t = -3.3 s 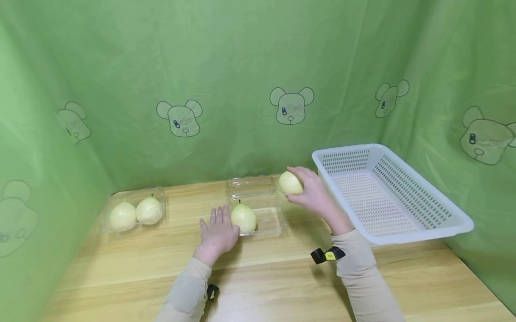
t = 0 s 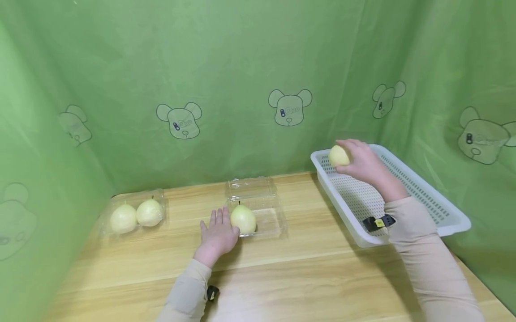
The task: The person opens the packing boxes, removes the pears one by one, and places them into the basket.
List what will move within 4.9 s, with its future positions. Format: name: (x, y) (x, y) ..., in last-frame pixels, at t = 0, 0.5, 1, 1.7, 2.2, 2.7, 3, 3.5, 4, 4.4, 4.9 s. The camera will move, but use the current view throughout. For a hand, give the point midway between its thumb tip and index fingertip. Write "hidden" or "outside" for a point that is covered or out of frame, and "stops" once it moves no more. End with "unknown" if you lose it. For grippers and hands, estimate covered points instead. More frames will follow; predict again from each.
pale yellow pear: (339, 157) (340, 157) (338, 163) (337, 168) (337, 173) (337, 176) (337, 177) (335, 175) (335, 177) stops
right hand: (348, 155) (348, 155) (347, 160) (346, 166) (345, 170) (345, 174) (344, 174) (342, 174) (341, 174) (343, 173) (348, 172)

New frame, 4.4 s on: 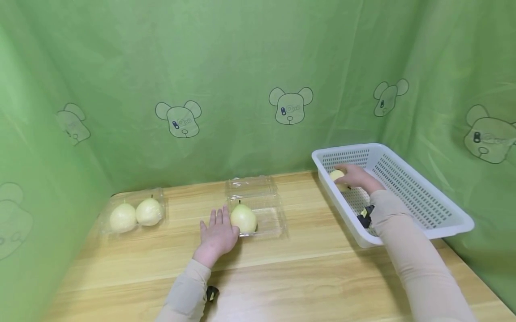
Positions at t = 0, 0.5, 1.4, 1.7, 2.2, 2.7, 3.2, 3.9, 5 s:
right hand: (346, 173) (350, 172) (350, 166) (350, 161) (352, 153) (352, 150) (346, 150) (332, 160) (290, 183)

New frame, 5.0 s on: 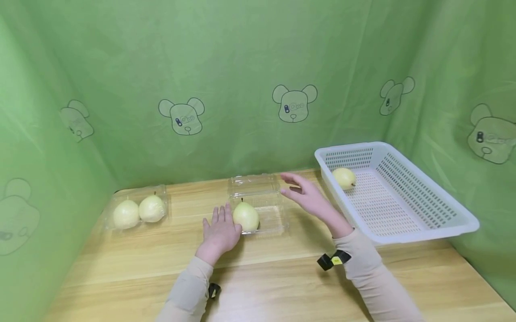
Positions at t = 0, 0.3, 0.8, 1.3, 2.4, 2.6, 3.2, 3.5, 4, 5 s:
pale yellow pear: (246, 217) (246, 217) (246, 217) (246, 217) (246, 216) (246, 216) (251, 216) (256, 214) (256, 214) (260, 205)
right hand: (294, 182) (283, 190) (269, 199) (259, 206) (253, 212) (255, 212) (258, 213) (260, 213) (260, 213) (265, 203)

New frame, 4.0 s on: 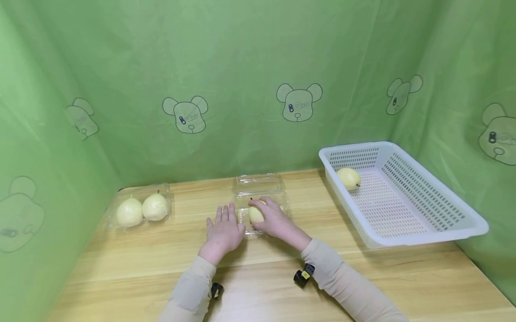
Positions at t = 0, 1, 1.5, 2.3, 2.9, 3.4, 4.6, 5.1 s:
pale yellow pear: (259, 214) (263, 205) (269, 198) (276, 189) (288, 182) (301, 176) (330, 161) (340, 159)
right hand: (263, 213) (268, 203) (273, 197) (282, 189) (293, 181) (305, 176) (334, 160) (344, 156)

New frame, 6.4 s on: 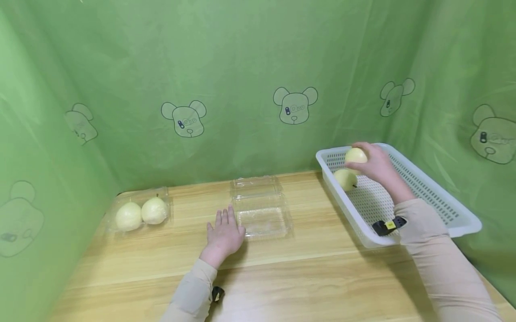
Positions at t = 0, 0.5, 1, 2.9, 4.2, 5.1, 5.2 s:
pale yellow pear: (356, 159) (362, 165) (366, 166) (367, 179) (365, 184) stops
right hand: (360, 154) (366, 158) (370, 159) (370, 172) (366, 179) stops

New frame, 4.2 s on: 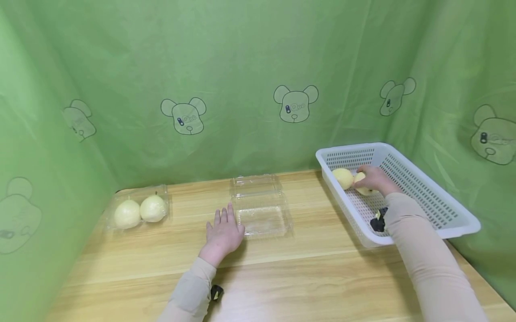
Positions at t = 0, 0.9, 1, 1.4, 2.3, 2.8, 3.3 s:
right hand: (366, 179) (369, 178) (369, 177) (371, 177) (374, 175) (375, 174) (377, 171)

